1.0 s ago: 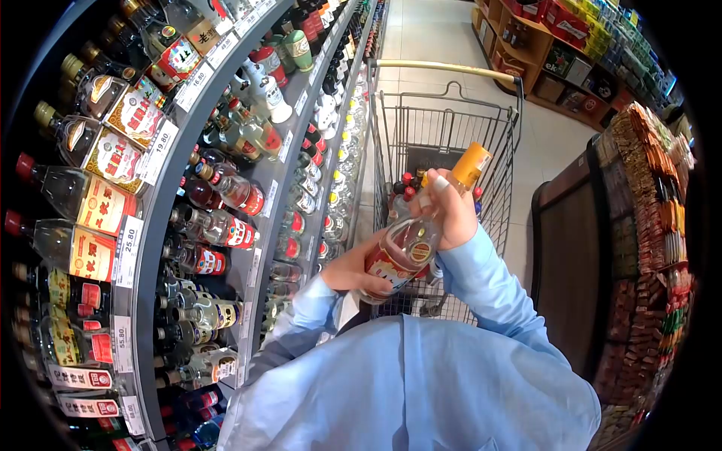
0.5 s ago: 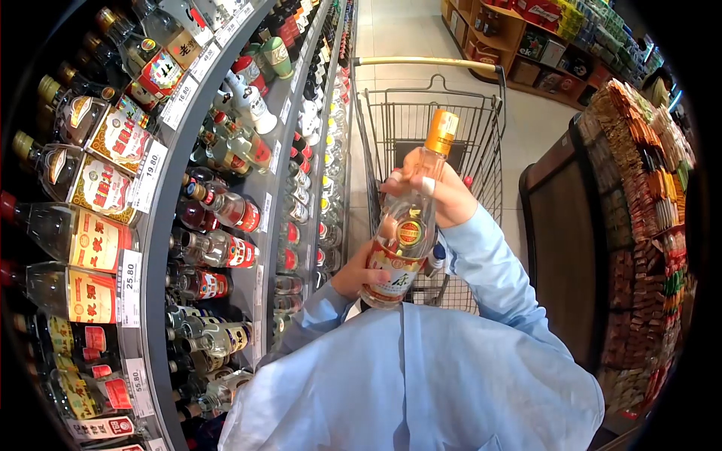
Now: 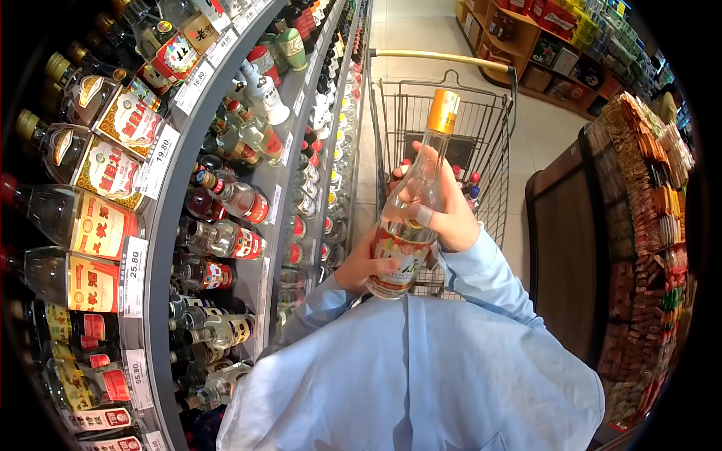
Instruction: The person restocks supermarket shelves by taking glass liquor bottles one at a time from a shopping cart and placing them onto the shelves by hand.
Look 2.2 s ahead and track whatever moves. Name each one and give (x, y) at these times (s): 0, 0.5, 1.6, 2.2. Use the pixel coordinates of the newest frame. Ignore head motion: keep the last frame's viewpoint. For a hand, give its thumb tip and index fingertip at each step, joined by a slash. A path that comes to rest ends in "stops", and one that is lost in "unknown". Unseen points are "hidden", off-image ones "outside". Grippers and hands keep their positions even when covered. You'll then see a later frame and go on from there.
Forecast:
clear glass liquor bottle with gold cap: (413, 205) (427, 194) (376, 167) (361, 164)
left hand: (397, 264)/(404, 224) (410, 258)/(414, 223) (360, 218)/(381, 199) (349, 215)/(364, 188)
right hand: (417, 212)/(418, 146) (434, 228)/(441, 138) (374, 109)/(368, 110) (357, 98)/(357, 104)

